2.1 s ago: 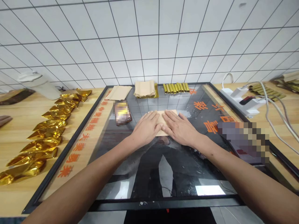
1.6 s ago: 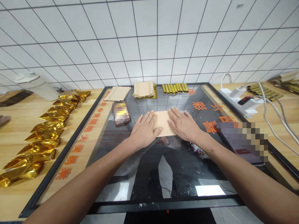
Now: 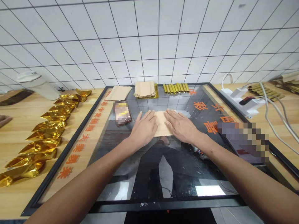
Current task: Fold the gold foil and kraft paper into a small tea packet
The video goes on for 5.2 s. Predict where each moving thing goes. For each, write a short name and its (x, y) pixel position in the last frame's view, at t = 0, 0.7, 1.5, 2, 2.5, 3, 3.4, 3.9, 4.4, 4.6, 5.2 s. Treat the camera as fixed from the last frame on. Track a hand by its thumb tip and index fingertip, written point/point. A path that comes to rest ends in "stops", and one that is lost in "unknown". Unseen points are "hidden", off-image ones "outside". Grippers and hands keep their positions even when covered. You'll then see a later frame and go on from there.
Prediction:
left hand: (157, 122)/(157, 118) (160, 126)/(161, 118) (165, 131)/(172, 126) (162, 129)/(168, 123) (160, 129)/(158, 119) (159, 126)/(158, 117) (160, 127)/(160, 118) stops
right hand: (167, 122)/(165, 114) (171, 120)/(168, 112) (158, 126)/(157, 111) (164, 124)/(162, 114) (166, 126)/(165, 115) (168, 124)/(168, 115) (166, 125)/(164, 115) (167, 124)/(166, 116) (165, 126)/(163, 117) (166, 125)/(164, 116) (167, 123)/(164, 114)

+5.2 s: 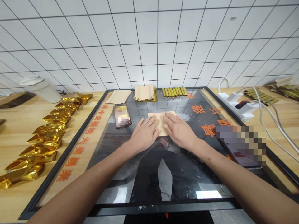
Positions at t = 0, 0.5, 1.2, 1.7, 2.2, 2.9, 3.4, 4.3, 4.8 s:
left hand: (159, 130)/(160, 120) (159, 130)/(159, 121) (158, 128)/(159, 121) (157, 124)/(158, 120) (157, 123)/(158, 117) (156, 124)/(157, 116) (163, 122)/(167, 114) (162, 127)/(158, 116) (161, 127)/(156, 117)
right hand: (165, 126)/(163, 117) (168, 125)/(167, 116) (166, 125)/(164, 116) (167, 124)/(164, 116) (164, 119)/(164, 110) (164, 122)/(164, 113) (164, 122)/(164, 113) (171, 120)/(170, 112) (166, 125)/(164, 116)

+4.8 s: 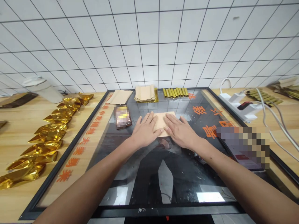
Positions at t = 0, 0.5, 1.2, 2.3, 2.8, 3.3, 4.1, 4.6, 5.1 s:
left hand: (162, 129)/(157, 117) (159, 132)/(155, 118) (160, 133)/(155, 118) (167, 138)/(167, 124) (162, 132)/(163, 134) (164, 134)/(164, 133) (153, 125)/(152, 129) unknown
right hand: (167, 126)/(165, 117) (174, 126)/(171, 117) (165, 131)/(161, 122) (176, 134)/(168, 123) (174, 133)/(170, 128) (172, 129)/(165, 129) (171, 126)/(173, 129) (173, 124)/(176, 128) (173, 124)/(176, 127)

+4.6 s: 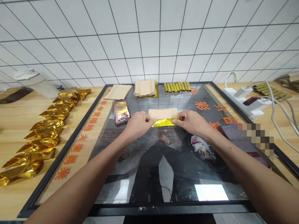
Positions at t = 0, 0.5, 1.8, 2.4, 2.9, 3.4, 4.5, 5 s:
right hand: (174, 120)/(177, 124) (174, 121)/(177, 123) (174, 121)/(180, 124) (175, 120)/(182, 124) (175, 120)/(182, 124) (175, 120)/(183, 124) (175, 120)/(183, 124) (179, 120)/(185, 123)

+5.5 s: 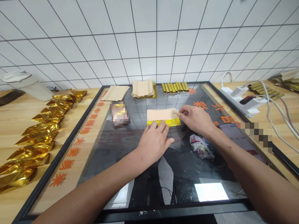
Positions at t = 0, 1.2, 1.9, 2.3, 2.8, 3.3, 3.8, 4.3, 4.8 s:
left hand: (173, 139)/(167, 128) (160, 143)/(156, 128) (171, 142)/(167, 125) (170, 141)/(167, 125) (169, 141)/(166, 126) (168, 140)/(167, 123) (168, 141)/(162, 125) (167, 142)/(161, 126) (164, 142)/(156, 127)
right hand: (179, 113)/(180, 116) (164, 137)/(162, 124) (169, 136)/(166, 123) (168, 136)/(165, 123) (173, 132)/(173, 121) (164, 133)/(161, 121) (165, 134)/(162, 123) (168, 133)/(168, 121) (168, 133)/(168, 121)

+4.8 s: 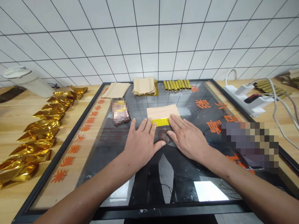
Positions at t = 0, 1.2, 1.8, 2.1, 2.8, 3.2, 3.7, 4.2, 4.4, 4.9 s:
left hand: (165, 140)/(157, 125) (172, 145)/(167, 129) (169, 142)/(168, 127) (170, 145)/(167, 129) (169, 143)/(166, 127) (168, 145)/(158, 129) (162, 136)/(163, 124) (163, 135)/(164, 123) (162, 135)/(164, 123) (163, 136)/(161, 125)
right hand: (170, 132)/(169, 119) (171, 132)/(173, 118) (163, 139)/(165, 124) (169, 135)/(172, 124) (165, 137)/(165, 125) (166, 137)/(165, 125) (164, 136)/(165, 126) (162, 134)/(162, 119) (161, 134)/(161, 120) (169, 130)/(170, 118)

